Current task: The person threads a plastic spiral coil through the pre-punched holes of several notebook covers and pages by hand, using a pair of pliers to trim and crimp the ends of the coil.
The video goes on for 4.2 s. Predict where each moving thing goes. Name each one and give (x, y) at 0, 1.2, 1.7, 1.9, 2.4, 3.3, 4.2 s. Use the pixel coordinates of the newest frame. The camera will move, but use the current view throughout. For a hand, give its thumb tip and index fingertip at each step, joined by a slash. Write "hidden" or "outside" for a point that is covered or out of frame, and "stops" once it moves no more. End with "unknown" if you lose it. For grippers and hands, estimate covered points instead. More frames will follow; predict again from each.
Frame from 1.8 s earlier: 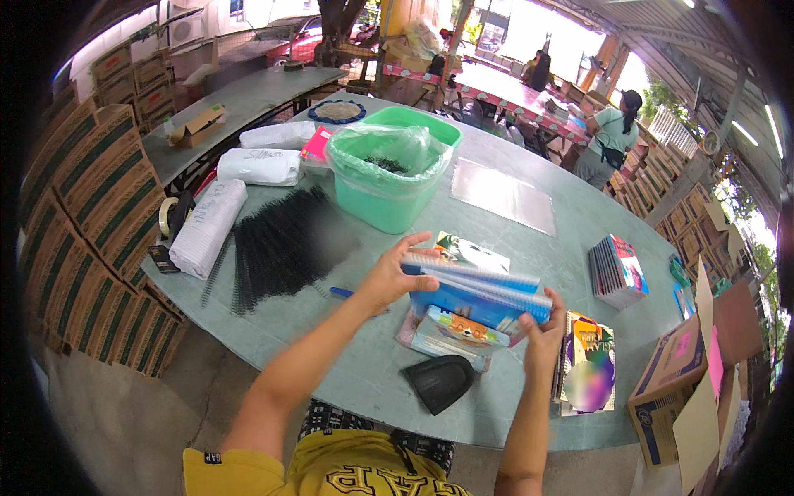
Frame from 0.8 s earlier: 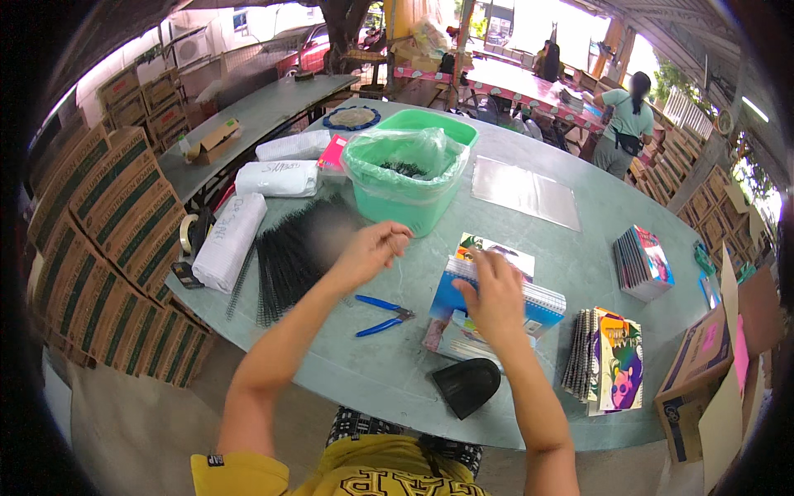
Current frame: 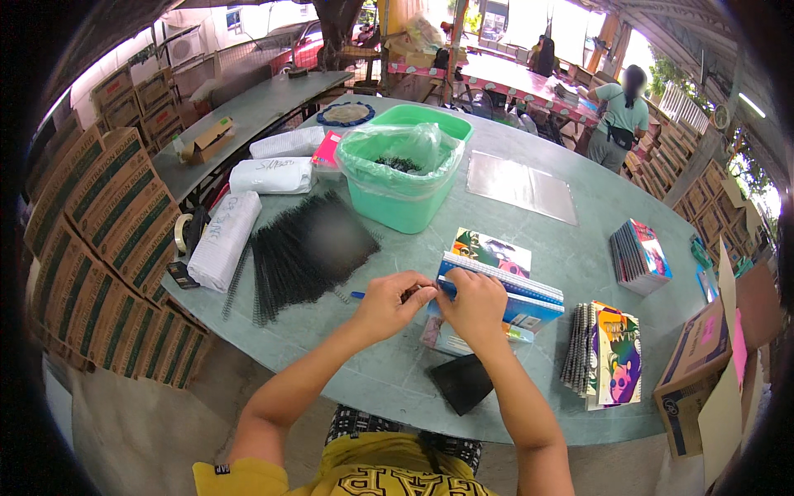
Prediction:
blue-backed notebook: (509, 310) (507, 312) (503, 312) (483, 302) (482, 302) (488, 299) (491, 306)
black spiral coil: (362, 291) (401, 284) (392, 287) hidden hidden (415, 267) (446, 277)
black rubber pad: (463, 382) (463, 382) (471, 390) (429, 303) (435, 309) (461, 314) (472, 344)
left hand: (431, 290)/(427, 287) (428, 285)/(428, 271) (474, 383)/(485, 360) (432, 317)/(429, 287) (420, 301)/(438, 285) (453, 295)/(469, 284) (476, 323)/(490, 314)
right hand: (437, 289)/(451, 284) (445, 284)/(451, 271) (446, 287)/(451, 274) (489, 300)/(498, 293) (493, 301)/(493, 296) (494, 305)/(494, 296) (529, 314)/(524, 309)

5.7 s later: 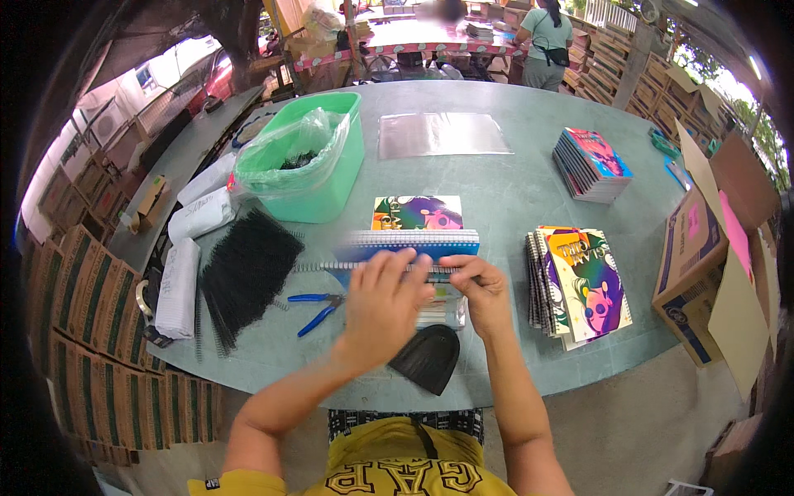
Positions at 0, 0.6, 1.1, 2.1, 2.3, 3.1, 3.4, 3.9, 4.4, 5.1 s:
blue-backed notebook: (399, 275) (385, 275) (389, 279) (370, 284) (365, 285) (370, 282) (380, 278) (353, 279) (378, 276) (583, 263)
black spiral coil: (366, 265) (370, 265) (365, 274) (378, 263) (381, 264) (381, 268) (388, 263) (391, 263) (385, 280) (555, 274)
blue-handled pliers: (321, 308) (321, 308) (321, 308) (307, 303) (312, 300) (316, 292) (310, 290) (317, 313) (337, 339) (337, 333)
left hand: (427, 298)/(427, 280) (446, 280)/(447, 263) (477, 284)/(471, 271) (311, 321)/(321, 307) (316, 318)/(327, 307) (327, 304)/(328, 302) (320, 296)/(324, 299) (331, 321)/(331, 313) (348, 347)/(336, 324) (208, 312)/(206, 311)
right hand: (448, 276)/(446, 269) (455, 277)/(452, 267) (467, 279)/(463, 271) (329, 269)/(317, 251) (328, 269)/(311, 250) (334, 273)/(311, 269) (336, 270)/(335, 254) (327, 251)/(329, 229) (392, 298)/(390, 253) (574, 274)/(575, 268)

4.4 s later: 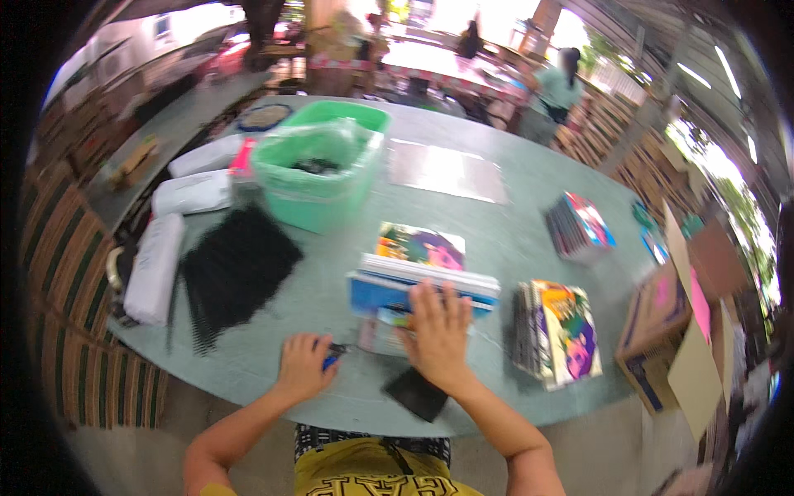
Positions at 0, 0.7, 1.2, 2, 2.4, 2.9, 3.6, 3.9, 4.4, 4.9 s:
blue-backed notebook: (416, 308) (567, 320) (568, 334) stops
blue-backed notebook: hidden hidden (408, 298) (445, 306) (450, 309) (445, 300) (446, 303) (449, 305) (446, 303) (412, 296)
black spiral coil: (416, 311) (542, 325) (542, 334) stops
black spiral coil: hidden hidden (176, 309) (335, 290) (290, 314) (340, 286) (331, 274) (332, 279) (319, 284) (314, 272)
black rubber pad: (418, 393) (418, 393) (418, 393) (418, 393) (418, 393) (418, 393) (418, 393) (418, 393) (428, 388) (367, 323)
left hand: (339, 365)/(331, 340) (185, 296)/(183, 294) (176, 254)/(169, 252) (343, 294)/(345, 285) (359, 294)/(352, 289) (345, 292)/(343, 276) (347, 285)/(344, 266) (342, 290)/(341, 275) (416, 386)/(411, 364) (346, 297)/(354, 283)
right hand: (406, 327)/(419, 285) (557, 328)/(557, 323) (457, 280)/(462, 265) (361, 295)/(382, 289) (373, 296)/(378, 286) (373, 291)/(378, 281) (367, 283)/(375, 271) (366, 284)/(377, 276) (370, 285)/(374, 269) (424, 295)/(429, 289)

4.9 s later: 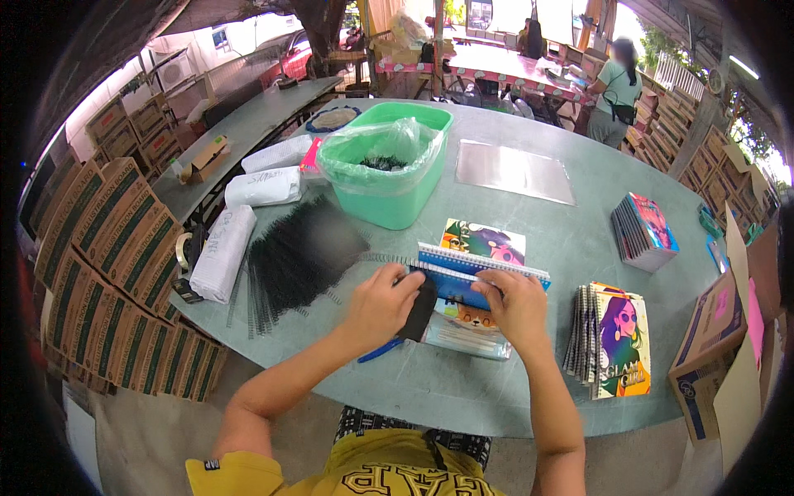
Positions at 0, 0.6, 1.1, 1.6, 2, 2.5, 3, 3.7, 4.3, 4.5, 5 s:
blue-backed notebook: (466, 288) (470, 296) (487, 294) (492, 295) (494, 293) (493, 292) (466, 290) (465, 290) (474, 292) (480, 294) (485, 299)
black spiral coil: (372, 258) (365, 276) (358, 273) (384, 259) (363, 269) (364, 275) (365, 262) hidden hidden hidden (475, 286)
blue-handled pliers: (382, 348) (382, 348) (383, 329) (402, 283) (382, 316) (355, 318) stops
black rubber pad: (417, 308) (420, 390) (410, 388) (410, 388) (410, 388) (415, 389) (419, 297) (410, 277) (451, 296) (447, 272) (450, 265)
left hand: (402, 284)/(409, 270) (428, 374)/(432, 354) (369, 345)/(378, 320) (381, 304)/(384, 272) (375, 330)/(370, 314) (426, 382)/(438, 361) (404, 282)/(403, 261) (413, 288)/(424, 266) (435, 285)/(442, 265) (448, 280)/(457, 259) (454, 268)/(463, 246)
right hand: (478, 287)/(484, 282) (440, 286)/(447, 279) (421, 274)/(431, 262) (426, 278)/(433, 269) (429, 273)/(432, 261) (429, 280)/(430, 266) (476, 298)/(484, 285) (476, 292)/(480, 284) (488, 297)/(483, 286) (501, 299)/(502, 289) (510, 300)/(509, 295)

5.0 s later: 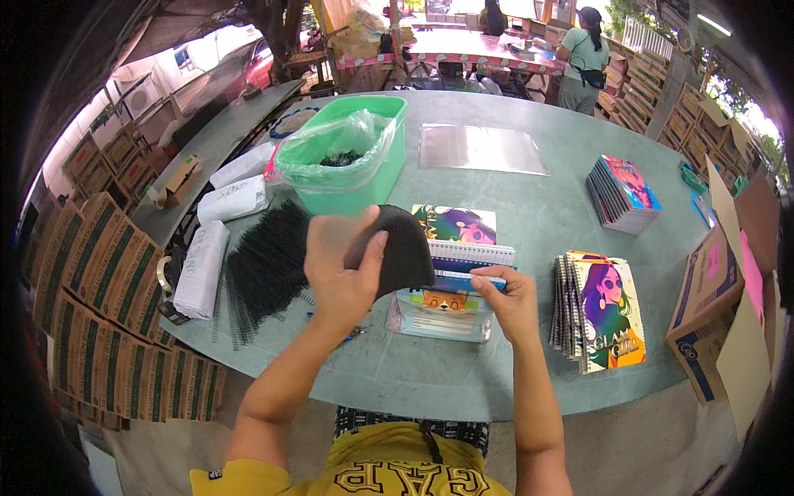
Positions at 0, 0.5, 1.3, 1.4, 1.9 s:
blue-backed notebook: (449, 281) (462, 279) (412, 271) (419, 273) (432, 280)
black spiral coil: (428, 270) (457, 271) (409, 255) (415, 260) (417, 269)
black rubber pad: (397, 252) (426, 259) (477, 297) (478, 315) (462, 371)
left hand: (405, 254)/(409, 231) (430, 263)/(433, 238) (463, 284)/(477, 263) (464, 292)/(479, 272) (466, 352)/(474, 333)
right hand: (475, 280)/(475, 274) (479, 277)/(478, 273) (508, 271)/(477, 277) (509, 271)/(477, 277) (480, 288)/(473, 277)

